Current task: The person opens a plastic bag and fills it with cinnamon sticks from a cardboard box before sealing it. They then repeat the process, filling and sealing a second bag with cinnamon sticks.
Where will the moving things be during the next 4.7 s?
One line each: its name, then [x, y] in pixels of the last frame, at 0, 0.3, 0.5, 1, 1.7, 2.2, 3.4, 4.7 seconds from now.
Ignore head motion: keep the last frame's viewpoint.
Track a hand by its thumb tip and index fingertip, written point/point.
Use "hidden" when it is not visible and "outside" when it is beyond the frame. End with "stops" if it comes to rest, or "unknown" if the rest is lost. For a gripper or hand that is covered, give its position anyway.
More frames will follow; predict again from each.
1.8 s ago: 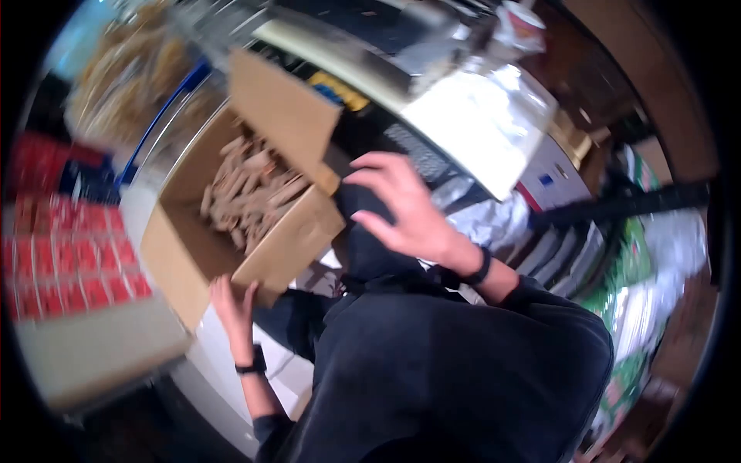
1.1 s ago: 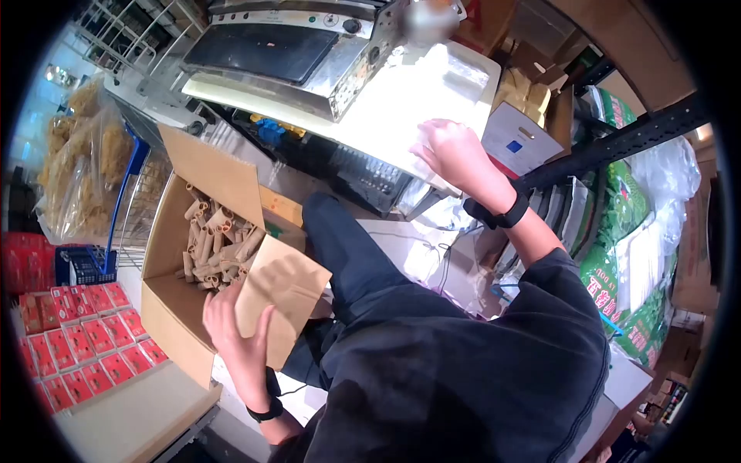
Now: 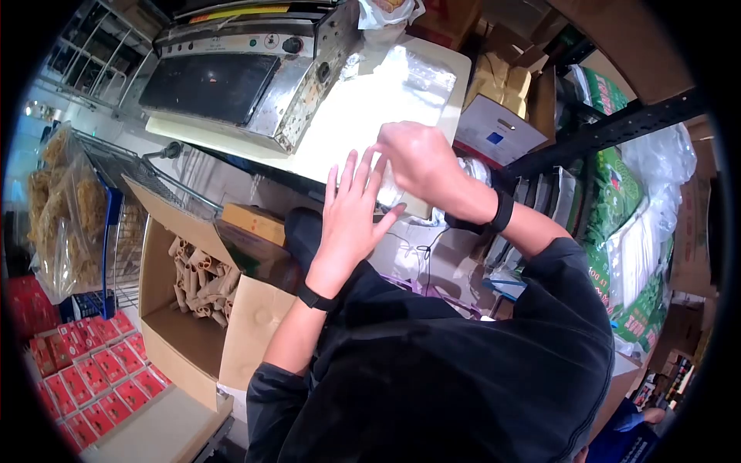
clear plastic zip bag: [388, 145] [337, 214] [298, 255] [223, 361] [208, 402] [212, 370] [235, 372] [249, 385]
left hand: [400, 204]/[380, 158] [395, 198]/[386, 151] [363, 218]/[336, 170] [215, 371]/[198, 355] [199, 401]/[182, 411] [220, 376]/[228, 384] [242, 380]/[247, 382] [258, 401]/[258, 399]
right hand: [381, 148]/[387, 143] [373, 238]/[368, 227] [357, 246]/[363, 248] [226, 347]/[231, 343] [214, 396]/[223, 393] [234, 389]/[241, 377] [244, 399]/[252, 392] [261, 407]/[265, 403]

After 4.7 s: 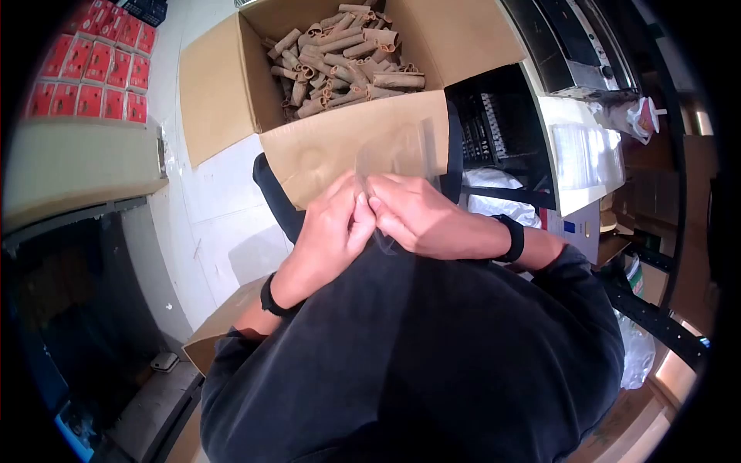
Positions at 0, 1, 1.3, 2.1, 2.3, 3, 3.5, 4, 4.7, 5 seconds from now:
clear plastic zip bag: [391, 168] [384, 153] [384, 158] [384, 181] [358, 150] [356, 87] [381, 89] [397, 156] [355, 156] [357, 162]
left hand: [366, 195]/[367, 193] [377, 192]/[369, 197] [384, 204]/[380, 202] [349, 212]/[339, 224] [334, 186]/[324, 207] [384, 149]/[376, 162] [416, 173]/[412, 177] [391, 184]/[415, 82] [346, 174]/[359, 90] [354, 184]/[364, 100]
right hand: [372, 204]/[375, 204] [375, 183]/[384, 196] [367, 194]/[383, 202] [381, 209]/[404, 206] [386, 169]/[411, 165] [383, 131]/[361, 81] [389, 110]/[372, 61] [397, 117]/[338, 103] [398, 209]/[356, 189] [406, 211]/[378, 191]

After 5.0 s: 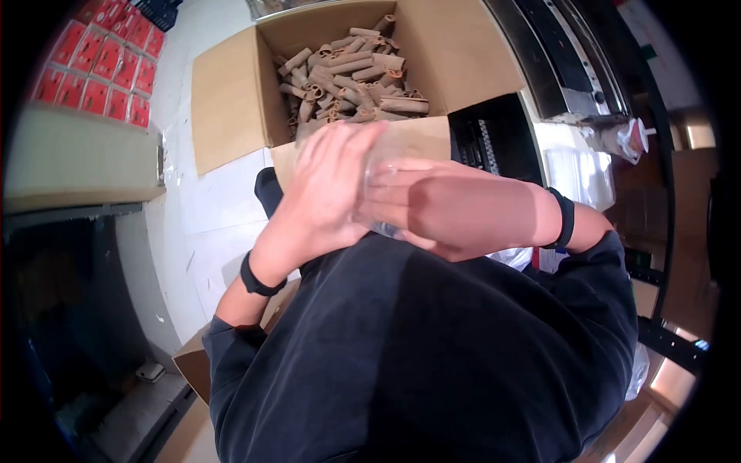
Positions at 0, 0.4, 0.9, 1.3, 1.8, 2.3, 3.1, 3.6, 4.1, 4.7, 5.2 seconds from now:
clear plastic zip bag: [373, 179] [327, 174] [352, 172] [367, 175] [374, 187] [381, 193] [395, 192] [395, 186] [385, 194] [391, 194] [392, 187]
left hand: [368, 200]/[386, 122] [415, 182]/[418, 143] [440, 186]/[439, 156] [320, 142]/[307, 117] [327, 171]/[316, 153] [327, 173]/[314, 141] [312, 162]/[310, 167] [313, 151]/[318, 157] [310, 150]/[317, 159] [316, 154]/[315, 159] [308, 150]/[312, 155]
right hand: [416, 227]/[390, 207] [451, 193]/[407, 166] [373, 191]/[344, 143] [399, 180]/[356, 142] [394, 183]/[353, 146] [399, 203]/[356, 151] [396, 197]/[359, 150] [385, 198]/[357, 150] [381, 219]/[347, 166] [376, 217]/[346, 161] [377, 204]/[352, 171]

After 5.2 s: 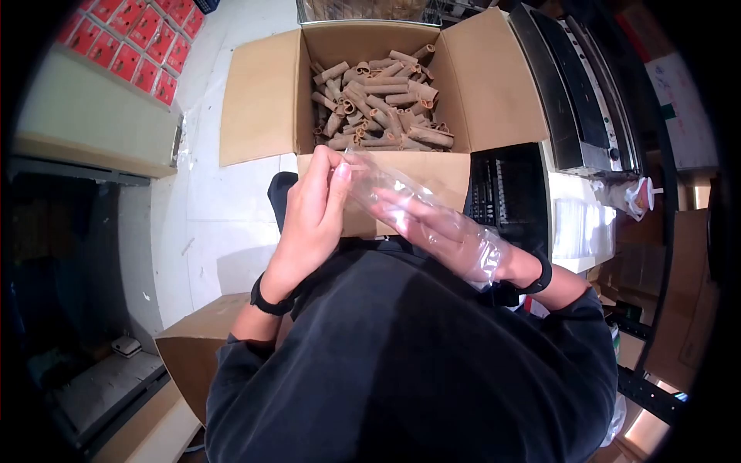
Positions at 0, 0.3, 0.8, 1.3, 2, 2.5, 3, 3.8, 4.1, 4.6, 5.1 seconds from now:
clear plastic zip bag: [417, 215] [423, 217] [423, 209] [423, 213] [425, 213] [423, 216] [426, 215] [415, 192] [415, 189] [429, 183] [409, 177]
left hand: [343, 165]/[344, 171] [348, 166]/[348, 170] [337, 161]/[341, 167] [347, 171]/[346, 175] [354, 168]/[355, 177] [354, 174]/[353, 181] [357, 173]/[360, 178] [337, 137]/[342, 154] [354, 140]/[360, 158] [398, 224]/[429, 201] [372, 215]/[366, 210]
right hand: [402, 230]/[380, 194] [410, 226]/[378, 198] [411, 222]/[388, 198] [430, 246]/[395, 211] [419, 226]/[382, 178] [416, 223]/[380, 186] [416, 231]/[377, 183] [474, 240]/[442, 187] [473, 250]/[455, 216] [456, 228]/[452, 218] [458, 188]/[476, 176]

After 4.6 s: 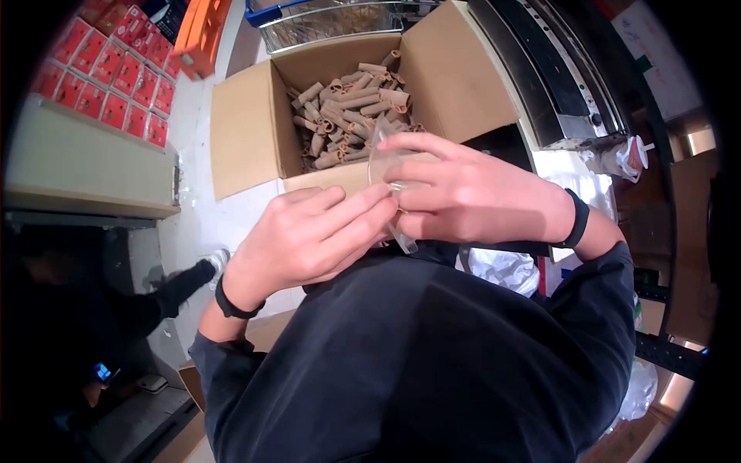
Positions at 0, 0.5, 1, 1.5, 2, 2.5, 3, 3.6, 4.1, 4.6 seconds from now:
clear plastic zip bag: [388, 185] [366, 184] [366, 192] [360, 206] [352, 202] [303, 191] [255, 192] [292, 163] [339, 143] [330, 140]
pair of cinnamon sticks: hidden hidden hidden hidden hidden hidden hidden [344, 51] [346, 124] [330, 141]
left hand: [368, 229]/[387, 202] [343, 224]/[332, 220] [332, 233]/[323, 230] [337, 238]/[326, 242] [319, 226]/[307, 222] [261, 207]/[255, 203] [233, 216]/[221, 214] [263, 193]/[265, 178] [308, 168]/[312, 156] [301, 171]/[303, 160]
right hand: [422, 223]/[416, 214] [416, 185]/[427, 170] [426, 188]/[416, 177] [404, 212]/[399, 196] [400, 214]/[372, 203] [351, 181]/[303, 135] [373, 103]/[374, 86] [371, 29]/[386, 37] [349, 101]/[377, 92] [393, 63]/[398, 62]

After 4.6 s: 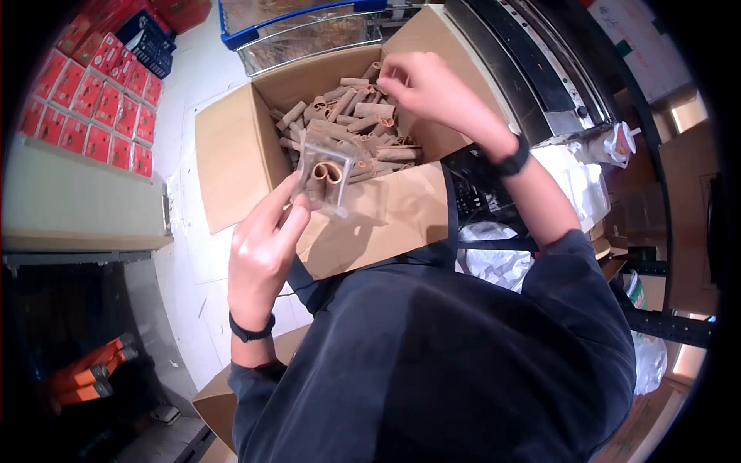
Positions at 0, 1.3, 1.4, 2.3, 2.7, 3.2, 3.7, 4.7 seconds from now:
clear plastic zip bag: [326, 171] [328, 194] [328, 192] [328, 200] [329, 203] [331, 206] [318, 201] [334, 192]
pair of cinnamon sticks: [326, 172] hidden hidden hidden hidden [336, 203] [328, 198] hidden
pair of cinnamon sticks: hidden [346, 160] [340, 170] [318, 204] [319, 207] [320, 212] [315, 207] [328, 200]
left hand: [300, 206]/[301, 195] [297, 222]/[306, 207] [297, 215]/[304, 201] [304, 224]/[305, 217] [309, 223]/[311, 215] [304, 229]/[301, 227] [297, 222]/[290, 218] [312, 213]/[309, 204]
right hand: [381, 80]/[385, 78] [362, 161]/[385, 139] [349, 173]/[370, 147] [388, 221]/[343, 217] [374, 217]/[353, 213] [362, 90]/[367, 88] [374, 144]/[373, 130] [350, 185]/[348, 151]

